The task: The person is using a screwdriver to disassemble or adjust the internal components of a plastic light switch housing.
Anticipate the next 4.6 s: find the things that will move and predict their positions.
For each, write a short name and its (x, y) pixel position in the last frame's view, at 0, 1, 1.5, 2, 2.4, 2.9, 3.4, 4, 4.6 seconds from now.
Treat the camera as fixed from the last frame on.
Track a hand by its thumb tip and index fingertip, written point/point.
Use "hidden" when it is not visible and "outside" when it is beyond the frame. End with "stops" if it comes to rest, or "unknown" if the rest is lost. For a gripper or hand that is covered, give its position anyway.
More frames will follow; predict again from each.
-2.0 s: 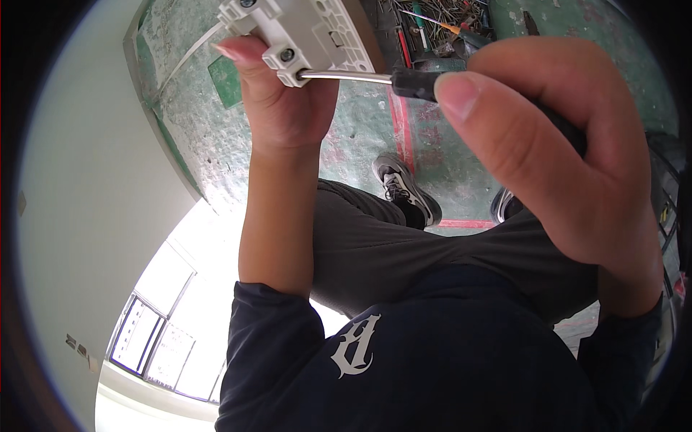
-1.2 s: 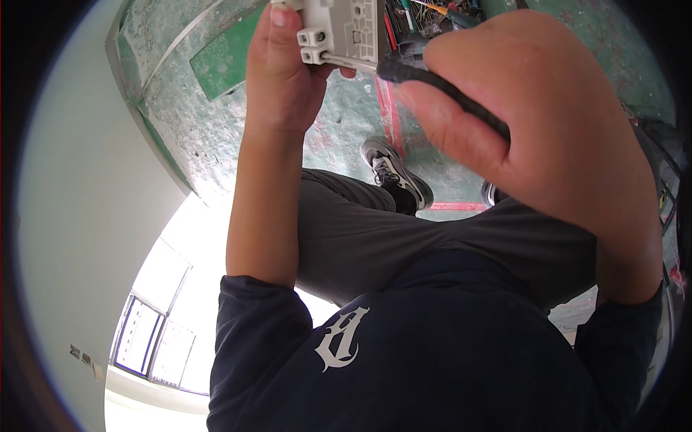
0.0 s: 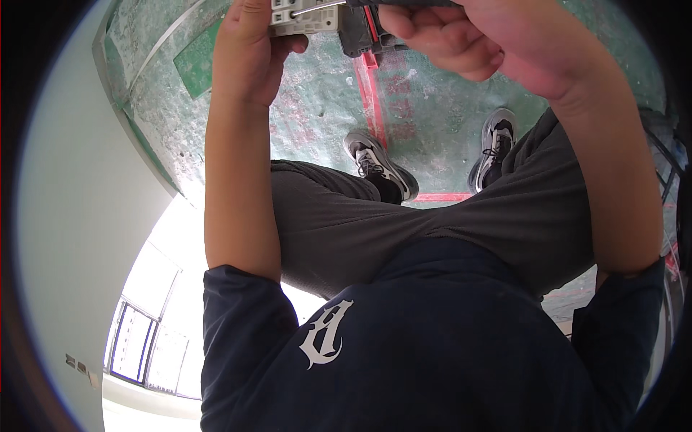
white plastic light switch housing: (305, 13) (300, 12) (303, 9) (316, 11) (323, 15) (333, 19) (308, 11) outside outside
black-handled screwdriver: (362, 2) (363, 19) (364, 21) (388, 27) (395, 36) (370, 35) (347, 15) (369, 12) outside
left hand: outside outside outside outside outside outside outside outside (163, 23)/outside
right hand: outside/(417, 34) (372, 32)/(407, 47) (359, 18)/(396, 54) (369, 42)/(404, 39) (370, 25)/(395, 57) (372, 53)/(404, 67) (395, 39)/(404, 26) (373, 22)/(364, 39) outside

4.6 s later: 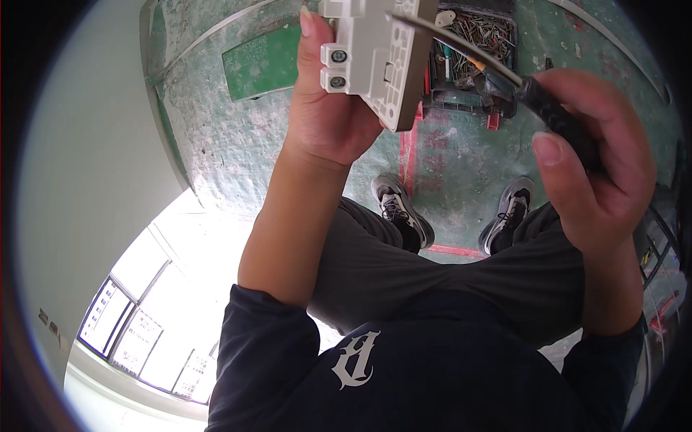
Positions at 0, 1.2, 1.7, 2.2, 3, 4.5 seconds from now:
white plastic light switch housing: (373, 49) (397, 64) (394, 68) (404, 71) (406, 68) (405, 76)
black-handled screwdriver: (524, 89) (490, 134) (485, 154) (473, 150) (473, 128) (478, 129)
left hand: (271, 29)/(377, 15) (286, 48)/(353, 22) (283, 42)/(339, 28) (300, 45)/(383, 43) (332, 35)/(383, 41) (359, 36)/(387, 49)
right hand: (554, 140)/(551, 80) (518, 163)/(522, 138) (502, 184)/(505, 160) (495, 180)/(499, 147) (495, 151)/(489, 125) (482, 147)/(496, 157)

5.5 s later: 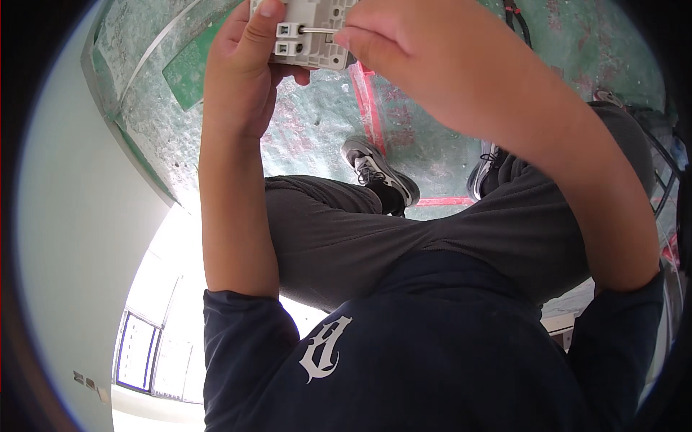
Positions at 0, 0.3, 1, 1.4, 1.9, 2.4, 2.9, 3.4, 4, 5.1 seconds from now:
white plastic light switch housing: (306, 24) (304, 24) (298, 18) (266, 8) (260, 8) (263, 9) (267, 27) (221, 82) hidden hidden
black-handled screwdriver: (337, 31) (332, 28) (338, 16) (339, 8) outside (375, 3) outside hidden hidden hidden
left hand: (252, 5)/(284, 11) (245, 4)/(288, 2) (234, 5)/outside (168, 23)/outside (162, 42)/outside (175, 36)/outside outside unknown
right hand: (348, 51)/(369, 56) (385, 64)/(373, 37) (401, 50)/(387, 13) outside outside outside/(480, 25) outside unknown

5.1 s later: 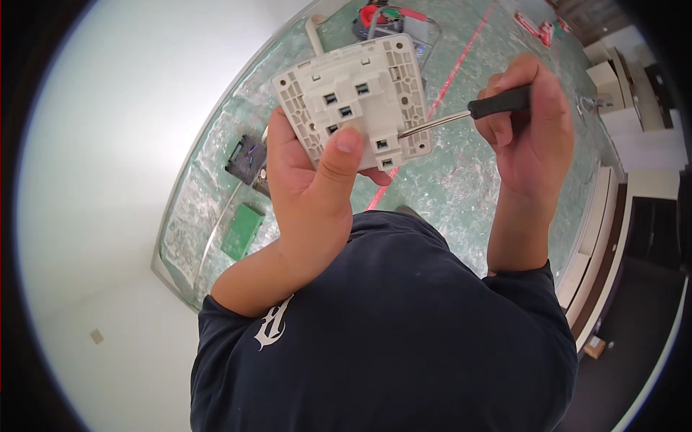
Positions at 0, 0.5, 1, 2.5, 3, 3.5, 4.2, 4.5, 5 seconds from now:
white plastic light switch housing: (355, 103) (571, 93) (584, 132) (561, 141) (562, 149) (559, 150) (552, 166) (559, 184) (548, 162)
black-handled screwdriver: (478, 109) (605, 135) (605, 161) (592, 170) (585, 190) (586, 197) (574, 219) (582, 214) (586, 206)
left hand: (342, 124)/(337, 88) (576, 99)/(556, 75) (590, 141)/(573, 119) (566, 144)/(550, 128) (554, 147)/(557, 137) (551, 155)/(557, 139) (548, 160)/(549, 150) (563, 183)/(550, 161) (540, 152)/(543, 151)
right hand: (541, 87)/(508, 68) (627, 139)/(620, 133) (620, 168)/(619, 161) (610, 177)/(606, 171) (606, 197)/(600, 188) (605, 204)/(595, 200) (580, 221)/(568, 221) (581, 216)/(574, 214) (602, 217)/(591, 207)

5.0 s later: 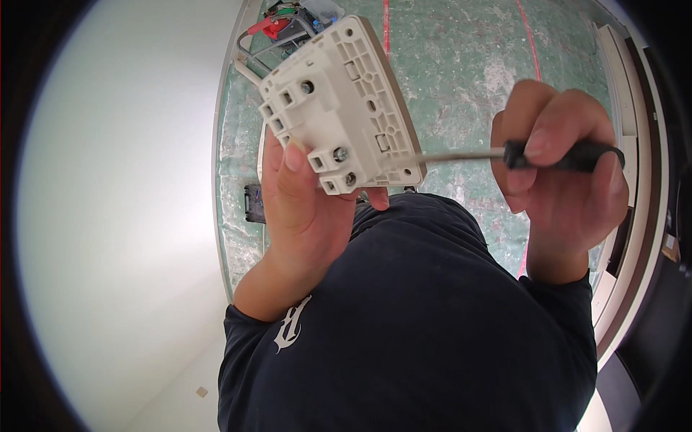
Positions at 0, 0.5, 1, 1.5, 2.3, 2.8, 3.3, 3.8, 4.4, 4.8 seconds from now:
white plastic light switch housing: (341, 106) (331, 117) (323, 122) (324, 149) (341, 138) (373, 142) (388, 155) (349, 132) (392, 164) (395, 162)
black-handled screwdriver: (512, 153) (483, 176) (472, 182) (443, 244) (463, 196) (485, 212) (476, 215) (469, 182) (493, 215) (493, 216)
left hand: (250, 145)/(320, 94) (242, 174)/(298, 97) (239, 172)/(267, 112) (237, 187)/(283, 126) (331, 159)/(329, 113) (361, 145)/(354, 119) (355, 148)/(367, 123) (333, 150)/(324, 120) (400, 199)/(358, 128) (396, 187)/(364, 126)
right hand: (602, 175)/(550, 138) (543, 165)/(555, 143) (529, 157)/(541, 205) (478, 261)/(499, 235) (486, 226)/(525, 196) (492, 234)/(520, 210) (498, 231)/(521, 194) (512, 188)/(538, 208) (501, 211)/(542, 226) (497, 224)/(535, 224)

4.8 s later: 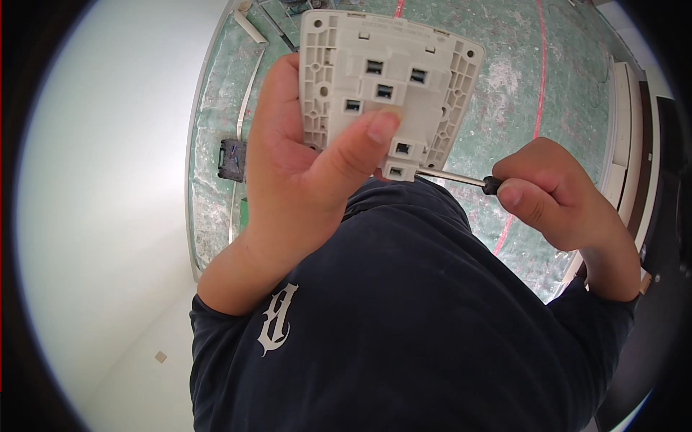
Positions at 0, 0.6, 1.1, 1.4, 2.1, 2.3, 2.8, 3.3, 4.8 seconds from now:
white plastic light switch housing: (387, 92) (359, 92) (357, 99) (353, 101) (366, 100) (363, 102) (366, 102) (358, 84) (266, 65)
black-handled screwdriver: (491, 186) (475, 172) (459, 183) (454, 184) (447, 178) (437, 174) (452, 169) (435, 138) (385, 158)
left hand: (385, 113)/(357, 54) (369, 95)/(348, 73) (341, 112)/(325, 68) (337, 121)/(323, 70) (359, 132)/(330, 68) (365, 133)/(333, 75) (366, 113)/(339, 78) (340, 80)/(330, 56) (151, 87)/outside
right hand: (497, 192)/(534, 206) (475, 188)/(517, 182) (465, 196)/(517, 216) (457, 203)/(502, 209) (451, 176)/(482, 221) (443, 177)/(478, 208) (440, 186)/(478, 181) (424, 157)/(454, 146) (421, 209)/(423, 143)

